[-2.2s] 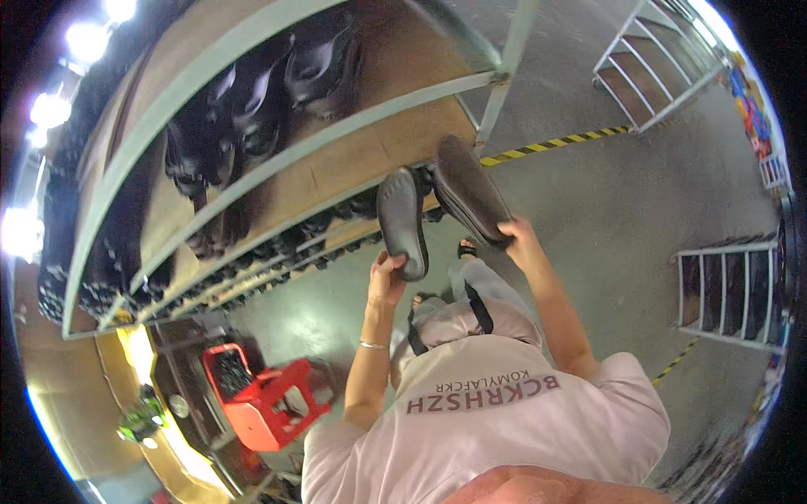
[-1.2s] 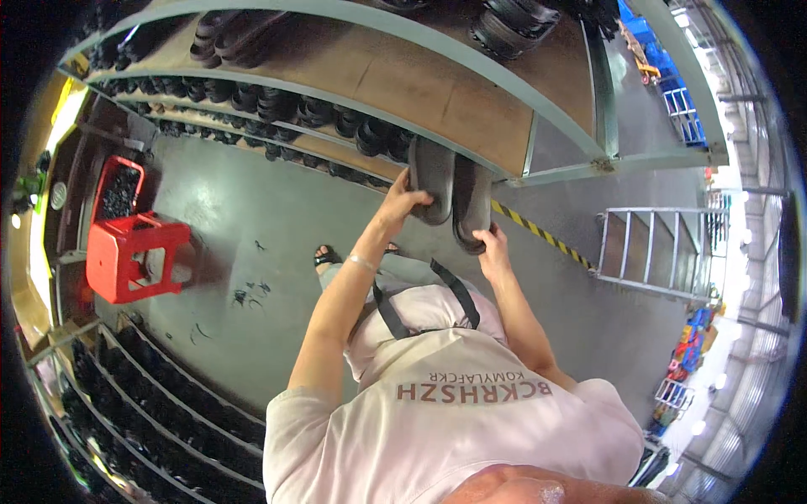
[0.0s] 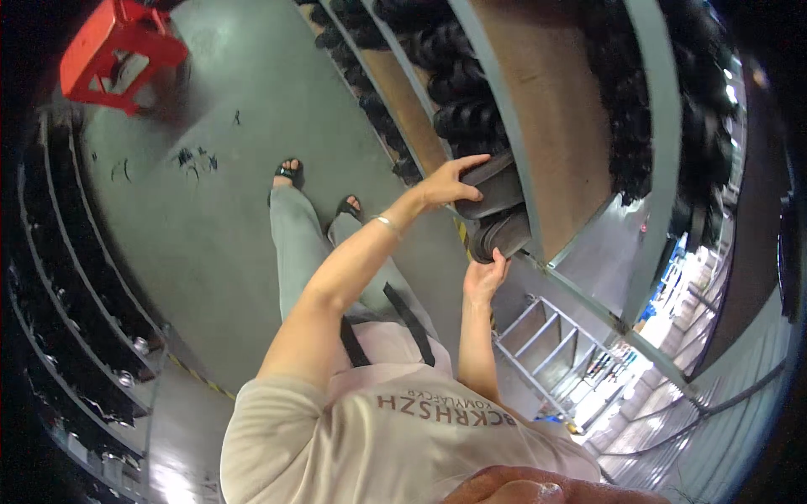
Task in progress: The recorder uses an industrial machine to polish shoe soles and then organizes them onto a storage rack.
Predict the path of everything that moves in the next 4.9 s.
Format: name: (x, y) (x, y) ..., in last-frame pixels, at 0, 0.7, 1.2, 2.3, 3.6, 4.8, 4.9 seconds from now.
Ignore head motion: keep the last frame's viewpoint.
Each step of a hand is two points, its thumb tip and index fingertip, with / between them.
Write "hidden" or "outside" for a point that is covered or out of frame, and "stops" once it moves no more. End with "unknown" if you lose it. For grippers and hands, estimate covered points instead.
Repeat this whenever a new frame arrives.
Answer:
stack of grey-brown soles: (492, 185) (467, 63) (473, 38) (483, 33) hidden hidden hidden
stack of dark brown soles: (502, 234) (478, 153) (470, 143) (488, 74) hidden hidden hidden
left hand: (479, 197)/(490, 159) (446, 63)/(446, 28) (476, 29)/(474, 15) (347, 90)/(347, 83) (118, 77)/(121, 75) unknown
right hand: (498, 249)/(509, 236) (455, 176)/(493, 172) (444, 176)/(484, 170) (503, 93)/(496, 93) (279, 4)/(293, 3) outside outside

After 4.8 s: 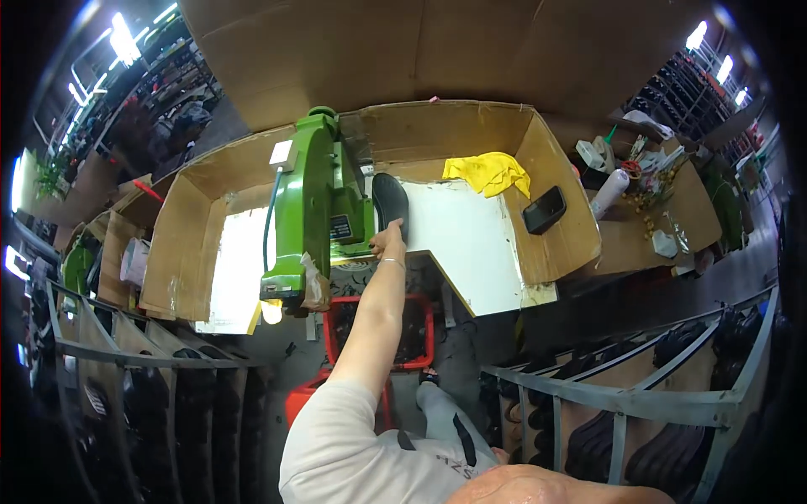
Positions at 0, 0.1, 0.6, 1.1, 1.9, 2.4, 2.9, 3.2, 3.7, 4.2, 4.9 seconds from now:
small stack of black soles: (390, 205) (391, 206) (430, 377) outside outside outside outside outside outside hidden hidden
left hand: (400, 223)/(375, 242) (402, 222)/(377, 241) (419, 383)/(428, 379) outside outside outside outside outside outside outside outside
right hand: (498, 429)/(498, 427) (495, 437)/(495, 435) (469, 463)/(469, 459) outside outside outside outside outside outside outside outside

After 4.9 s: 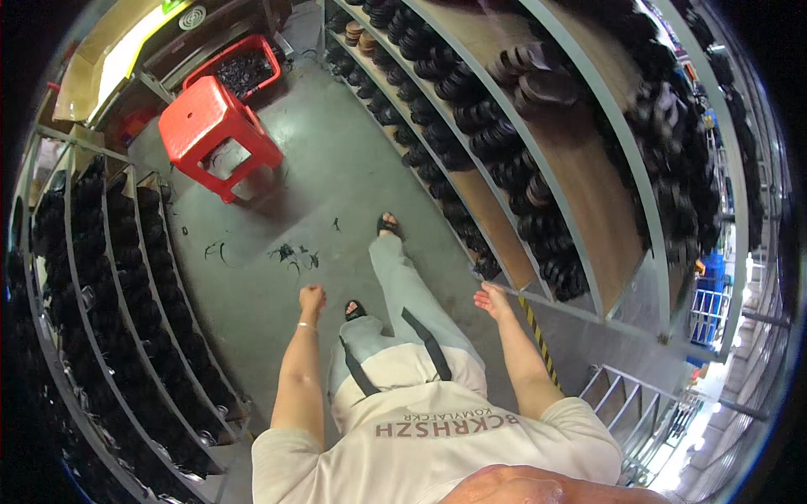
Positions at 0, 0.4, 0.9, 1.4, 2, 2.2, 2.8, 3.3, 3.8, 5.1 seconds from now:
large bunch of black soles: (444, 146) (444, 146) (456, 131) (458, 133) (464, 141) (447, 146) (355, 136) (208, 61) (135, 44) hidden
left hand: (321, 290)/(323, 291) (360, 160)/(357, 168) (428, 91)/(414, 89) (443, 101)/(433, 95) (438, 121)/(441, 120) (416, 143)/(415, 136) (317, 146)/(326, 142) (180, 95)/(187, 85) (120, 73)/(126, 65) (360, 53)/(359, 58)
right hand: (484, 282)/(483, 284) (459, 175)/(465, 183) (471, 160)/(472, 163) (478, 134)/(477, 136) (482, 151)/(482, 155) (469, 170)/(468, 173) (387, 150)/(387, 150) (245, 53)/(238, 60) (156, 25)/(154, 29) (426, 98)/(427, 109)

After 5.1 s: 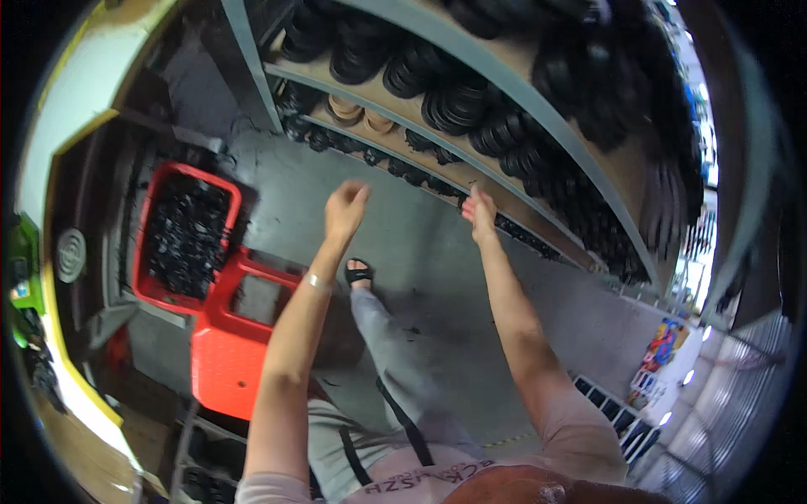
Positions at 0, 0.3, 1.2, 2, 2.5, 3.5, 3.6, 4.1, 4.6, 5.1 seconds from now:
medium bunch of black soles: (431, 147) (411, 182) (352, 290) (80, 424) stops
stack of rough-edged black soles: (298, 97) (298, 97) (298, 97) (298, 97) (298, 97) (324, 96) (312, 104) (310, 284) (291, 308) (232, 365)
left hand: (363, 189)/(362, 191) (435, 130)/(427, 122) (359, 367)/(341, 330) (126, 432)/(123, 421) (284, 222)/(287, 218) (321, 104)/(297, 99) (317, 122)/(286, 113) (322, 324)/(296, 310) (310, 353)/(287, 335) (264, 406)/(244, 389)
right hand: (473, 189)/(472, 193) (476, 151)/(476, 147) (388, 331)/(384, 312) (142, 416)/(135, 405) (447, 166)/(466, 157) (432, 126)/(460, 126) (431, 126)/(456, 124) (416, 123)/(442, 112) (394, 115)/(423, 108) (354, 197)/(376, 166)

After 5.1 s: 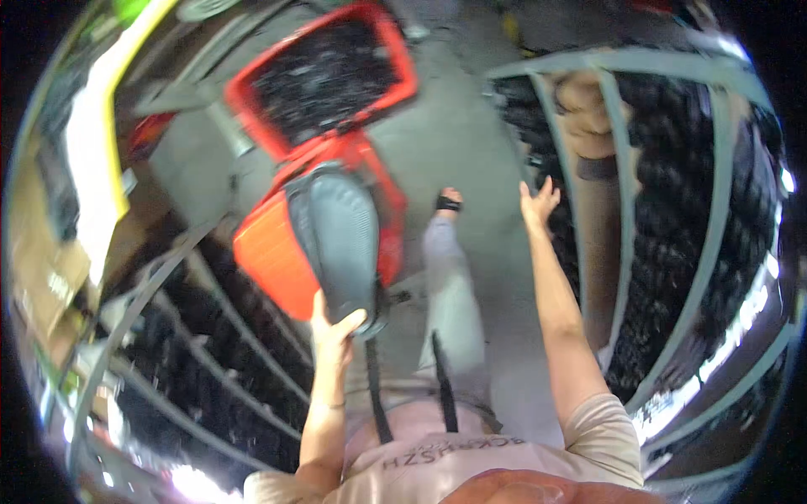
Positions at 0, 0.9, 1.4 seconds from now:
stack of rough-edged black soles: (338, 249) hidden (43, 173)
red plastic stool: (296, 239) (269, 238) (286, 183)
left hand: (363, 318)/(335, 283) (46, 267)/(44, 249) (65, 161)/(44, 167)
right hand: (520, 185)/(551, 178) (316, 223)/(318, 184) (344, 188)/(338, 152)

